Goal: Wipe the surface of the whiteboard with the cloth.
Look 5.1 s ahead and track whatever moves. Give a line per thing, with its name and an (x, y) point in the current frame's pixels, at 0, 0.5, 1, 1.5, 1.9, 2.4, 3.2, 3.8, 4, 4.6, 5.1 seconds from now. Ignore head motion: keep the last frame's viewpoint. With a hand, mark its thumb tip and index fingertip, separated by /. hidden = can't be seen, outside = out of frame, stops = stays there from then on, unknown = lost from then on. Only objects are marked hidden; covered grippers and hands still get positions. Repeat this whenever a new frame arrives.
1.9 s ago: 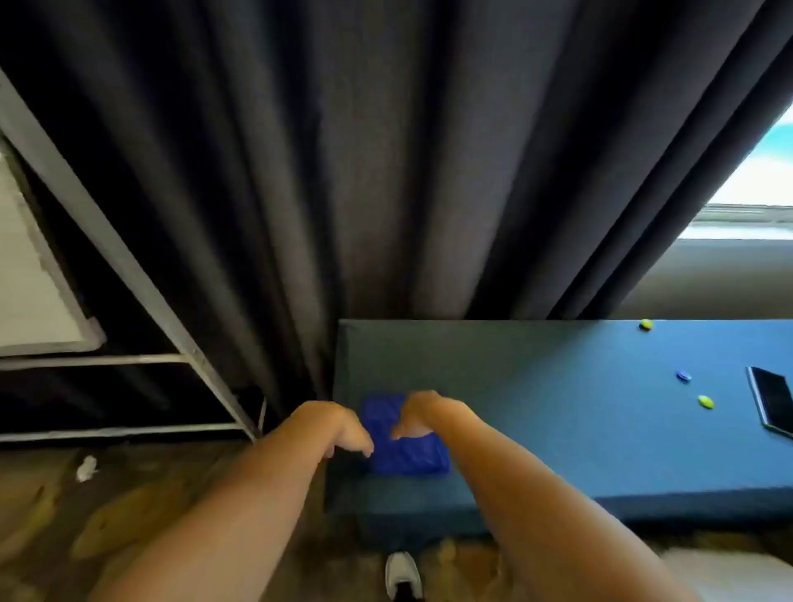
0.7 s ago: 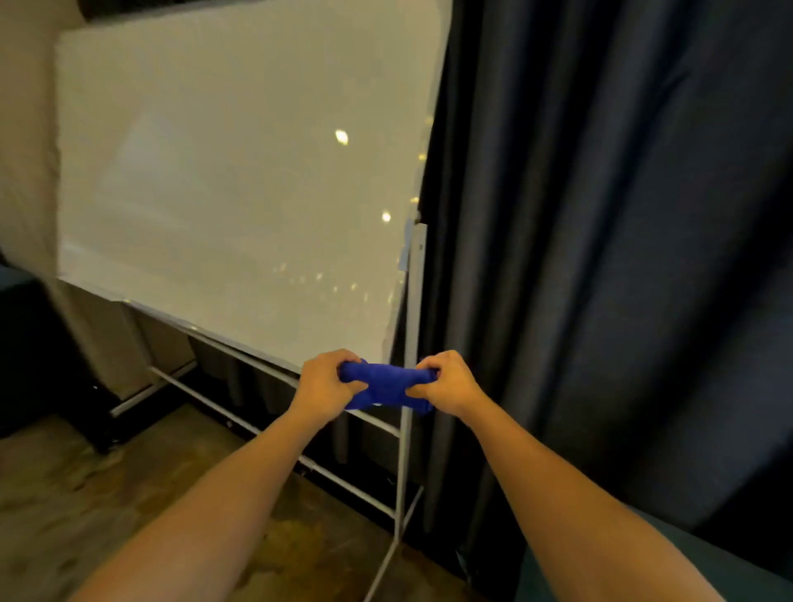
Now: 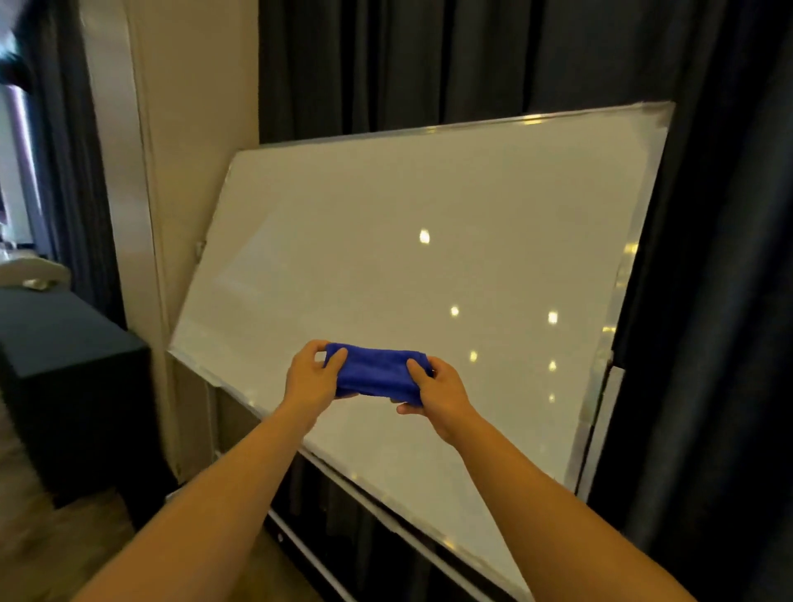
blue cloth: (378, 372) (369, 229) (390, 156) (388, 133) (403, 131) (421, 133) (516, 132) (577, 133) (533, 132) (640, 126) (592, 268)
left hand: (344, 350)/(336, 347) (344, 216)/(343, 219) (371, 141)/(374, 141) (380, 121)/(379, 126) (379, 130)/(378, 130) (395, 158)/(386, 131) (425, 157)/(413, 129) (487, 165)/(478, 133) (509, 170)/(501, 133) (550, 179)/(544, 134) (570, 249)/(604, 203)
right hand: (407, 360)/(409, 358) (394, 218)/(393, 223) (404, 144)/(413, 149) (388, 139)/(387, 114) (389, 156)/(398, 127) (405, 153)/(412, 128) (483, 135)/(510, 113) (537, 132)/(568, 110) (513, 158)/(519, 130) (608, 147)/(635, 116) (567, 268)/(589, 255)

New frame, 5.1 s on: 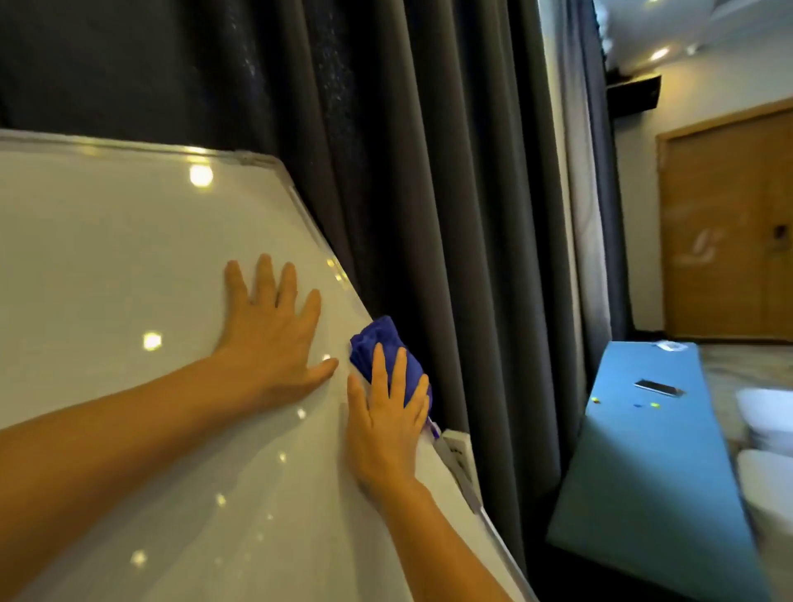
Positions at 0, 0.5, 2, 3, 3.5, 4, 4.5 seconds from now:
blue cloth: (389, 360) outside outside outside outside outside outside
left hand: (341, 352)/(316, 278) (446, 556)/(452, 462) outside/(486, 514) outside outside outside outside
right hand: (352, 381)/(383, 346) outside outside outside outside outside outside

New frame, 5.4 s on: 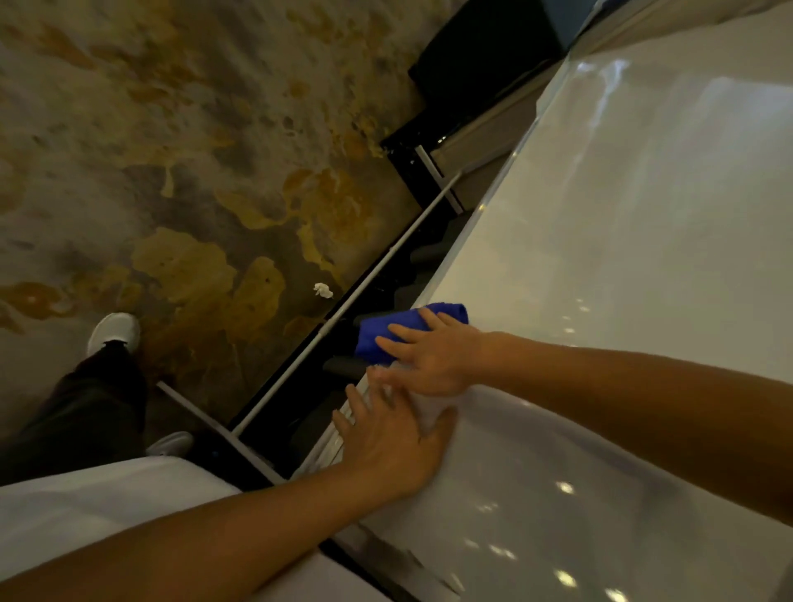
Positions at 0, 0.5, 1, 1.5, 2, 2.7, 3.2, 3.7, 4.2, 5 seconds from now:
blue cloth: (410, 330) (425, 299) (434, 274) (474, 218) (503, 183) (528, 143) (552, 123) (569, 97) (575, 84) (582, 66)
left hand: (454, 406)/(392, 363) (469, 374)/(413, 337) (482, 381)/(425, 337) (511, 277)/(473, 254) (543, 238)/(502, 224) (558, 173)/(521, 167) (577, 141)/(539, 149) (590, 109)/(568, 113) (574, 101)/(559, 96) (587, 89)/(569, 91)
right hand: (377, 376)/(379, 334) (368, 327)/(382, 305) (404, 292)/(411, 268) (451, 229)/(456, 218) (487, 190)/(492, 180) (514, 147)/(519, 143) (548, 128)/(545, 126) (563, 96)/(562, 95) (564, 84)/(568, 78) (574, 62)/(586, 62)

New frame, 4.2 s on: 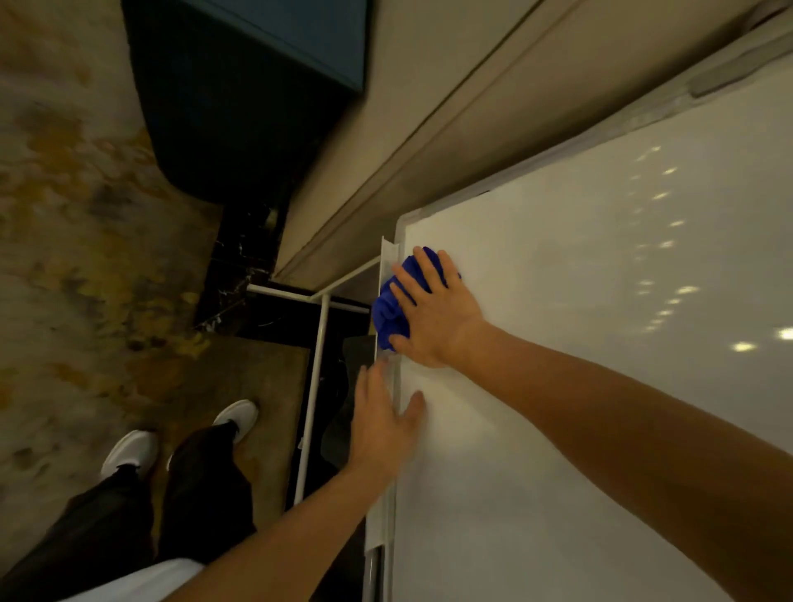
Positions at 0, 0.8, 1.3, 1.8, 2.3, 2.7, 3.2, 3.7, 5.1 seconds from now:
blue cloth: (409, 298) (404, 208) (452, 180) (720, 81) outside outside outside hidden hidden
left hand: (423, 390)/(389, 355) (438, 277)/(406, 255) (435, 238)/(429, 201) (615, 188)/(546, 148) (792, 180)/(713, 99) outside/(769, 96) outside outside unknown
right hand: (385, 331)/(390, 275) (383, 224)/(410, 179) (440, 218)/(457, 166) (660, 127)/(736, 83) outside outside outside unknown

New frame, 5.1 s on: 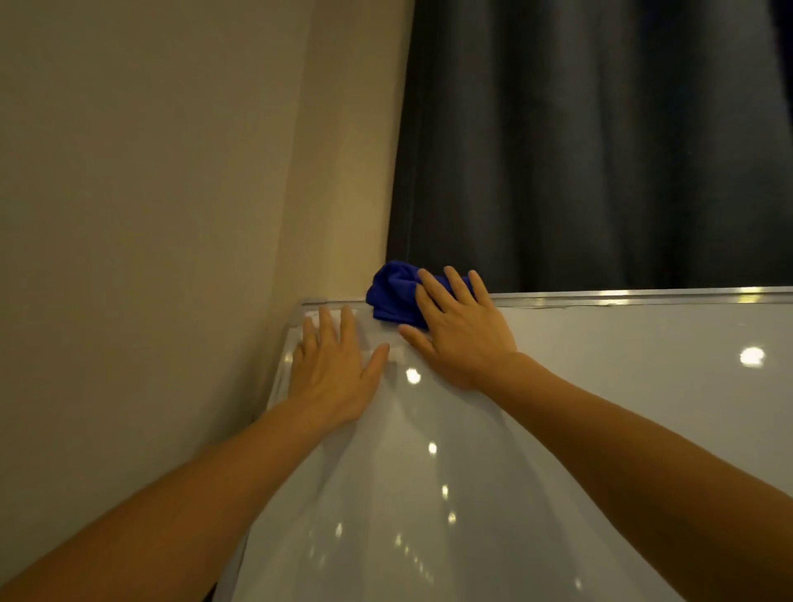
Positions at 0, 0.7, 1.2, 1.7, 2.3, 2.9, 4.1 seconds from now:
blue cloth: (418, 294) outside outside outside outside outside outside
left hand: (383, 342)/(342, 304) (647, 331)/(578, 277) (779, 343)/(683, 271) outside/(692, 277) outside outside outside
right hand: (398, 325)/(413, 283) outside outside outside outside outside outside

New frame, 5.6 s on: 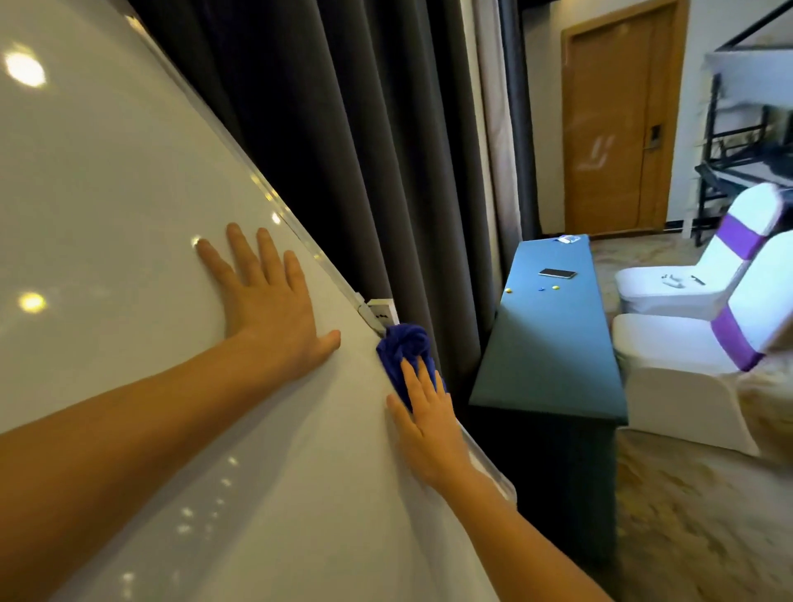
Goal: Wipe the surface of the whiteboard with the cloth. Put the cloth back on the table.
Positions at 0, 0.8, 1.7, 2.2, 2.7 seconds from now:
blue cloth: (408, 360) (472, 424) (503, 481) (610, 415) (619, 386)
left hand: (343, 325)/(285, 241) (399, 398)/(364, 314) (464, 492)/(459, 428) (590, 410)/(585, 407) (644, 401)/(630, 388)
right hand: (391, 393)/(407, 356) (447, 434)/(474, 414) (500, 505)/(504, 461) (623, 411)/(594, 395) (625, 385)/(610, 391)

